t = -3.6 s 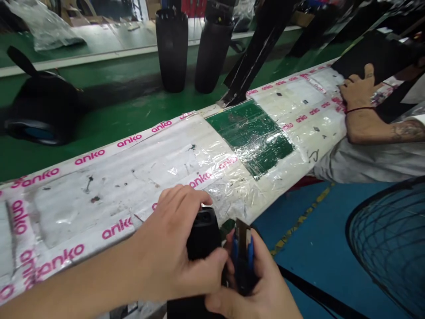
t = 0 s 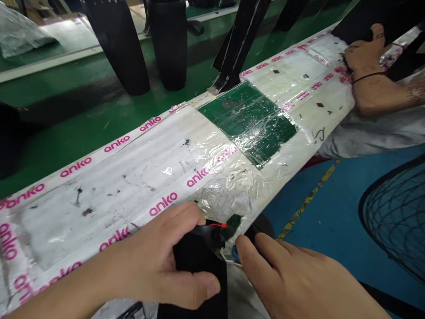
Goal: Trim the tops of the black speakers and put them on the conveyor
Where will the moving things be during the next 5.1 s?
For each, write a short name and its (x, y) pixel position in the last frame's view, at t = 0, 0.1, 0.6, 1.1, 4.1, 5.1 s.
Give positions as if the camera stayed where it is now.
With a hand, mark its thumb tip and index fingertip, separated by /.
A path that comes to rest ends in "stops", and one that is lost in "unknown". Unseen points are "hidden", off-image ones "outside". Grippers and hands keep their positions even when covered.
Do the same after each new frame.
black cylindrical speaker: (198, 270) (198, 270) (207, 283) (206, 298) (11, 130) (11, 130)
black cylindrical speaker: (121, 46) (121, 46) (121, 46) (121, 46) (205, 271) (198, 248)
blue utility knife: (235, 254) (236, 252) (239, 251) (229, 233) (242, 253) hidden
left hand: (209, 282)/(204, 246) (209, 283)/(203, 246) (219, 269)/(207, 253) (223, 262)/(204, 249) (191, 268)/(203, 195) (206, 252)/(213, 204)
right hand: (275, 268)/(236, 249) (271, 262)/(235, 245) (276, 276)/(239, 242) (257, 246)/(240, 240) (224, 277)/(213, 233) unknown

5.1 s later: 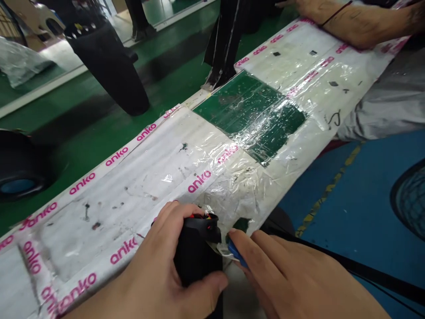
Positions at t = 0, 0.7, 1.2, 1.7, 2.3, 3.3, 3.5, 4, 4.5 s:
black cylindrical speaker: (198, 264) (197, 262) (200, 262) (208, 294) (202, 292) (194, 275) (193, 272) (205, 289) (203, 306)
blue utility knife: hidden hidden (233, 240) (305, 262) (246, 272) (236, 253) (233, 252) (232, 239) (245, 252)
left hand: (210, 264)/(212, 215) (207, 266)/(210, 221) (213, 266)/(214, 221) (210, 292)/(204, 205) outside/(195, 233) (197, 257)/(209, 222) (193, 264)/(211, 226) (211, 260)/(223, 224) (210, 260)/(216, 227)

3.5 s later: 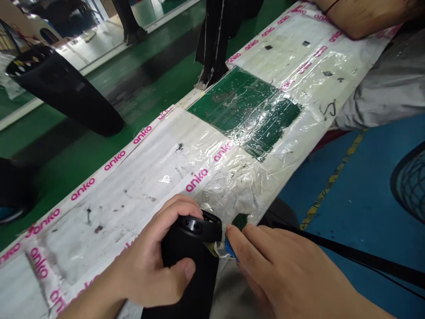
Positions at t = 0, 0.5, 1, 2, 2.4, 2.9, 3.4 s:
black cylindrical speaker: (188, 269) (197, 280) (198, 292) (201, 283) (205, 284) (208, 299) (213, 313)
blue utility knife: (230, 248) (230, 235) (241, 247) (234, 237) (235, 235) (234, 227) (272, 224)
left hand: (191, 261)/(206, 224) (208, 257)/(217, 221) (207, 257)/(211, 224) (206, 257)/(216, 224) (212, 255)/(219, 222) (217, 249)/(220, 226) (221, 252)/(224, 229)
right hand: (253, 251)/(223, 235) (267, 258)/(236, 240) (256, 247)/(238, 243) (249, 240)/(231, 236) (249, 238)/(236, 239) (250, 239)/(236, 231) (260, 228)/(257, 232)

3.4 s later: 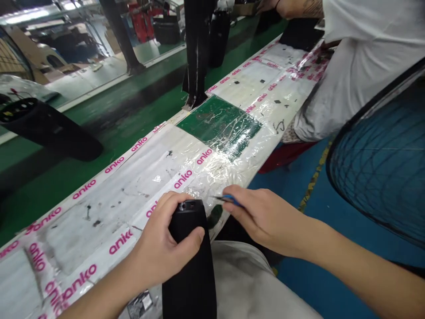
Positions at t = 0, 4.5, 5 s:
black cylindrical speaker: (189, 261) (20, 195) hidden
black cylindrical speaker: (50, 129) (187, 252) (188, 251)
blue utility knife: (232, 200) (211, 244) (211, 243)
left hand: (197, 224)/(199, 205) (187, 255)/(188, 210) (187, 250)/(187, 210)
right hand: (223, 203)/(223, 208) (227, 248)/(206, 232) unknown

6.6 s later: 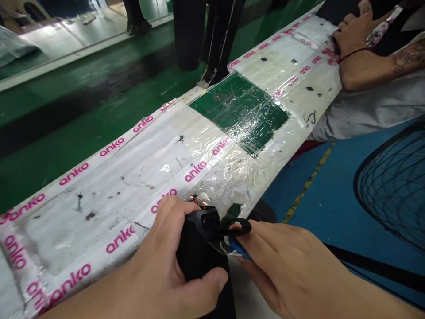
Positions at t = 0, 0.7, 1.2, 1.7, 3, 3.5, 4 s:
black cylindrical speaker: (203, 259) (202, 258) (204, 255) (206, 256) (199, 272) (200, 273) (200, 266)
blue utility knife: (239, 248) (232, 248) (237, 241) (239, 248) hidden hidden (226, 245)
left hand: (208, 265)/(209, 224) (208, 263)/(208, 224) (213, 262)/(212, 223) (214, 260)/(209, 218) (209, 296)/(186, 256) (205, 287)/(184, 257) (221, 304)/(185, 269)
right hand: (246, 246)/(229, 243) (266, 260)/(231, 247) (255, 242)/(235, 245) (264, 254)/(236, 249) unknown

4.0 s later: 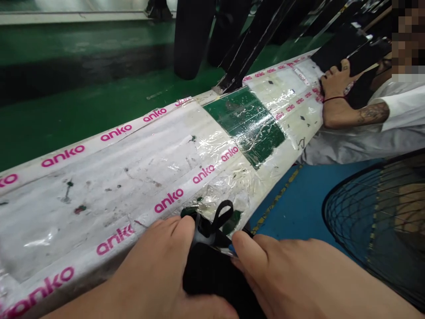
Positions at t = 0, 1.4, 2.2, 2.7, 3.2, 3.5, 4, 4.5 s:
black cylindrical speaker: (212, 273) (201, 267) (200, 263) (199, 269) (203, 269) (208, 273) (203, 275) (221, 268)
blue utility knife: (234, 252) (251, 277) (234, 254) (237, 253) (234, 247) (233, 235) (247, 244) (265, 255)
left hand: (234, 313)/(200, 277) (223, 280)/(200, 218) (222, 289)/(204, 228) (223, 282)/(202, 231) (221, 281)/(203, 239) (221, 263)/(207, 235) (219, 257)/(196, 229) (226, 279)/(215, 218)
right hand: (265, 273)/(244, 270) (237, 292)/(227, 259) (260, 254)/(235, 236) (263, 262)/(234, 238) (265, 264)/(233, 236) (263, 267)/(237, 250) unknown

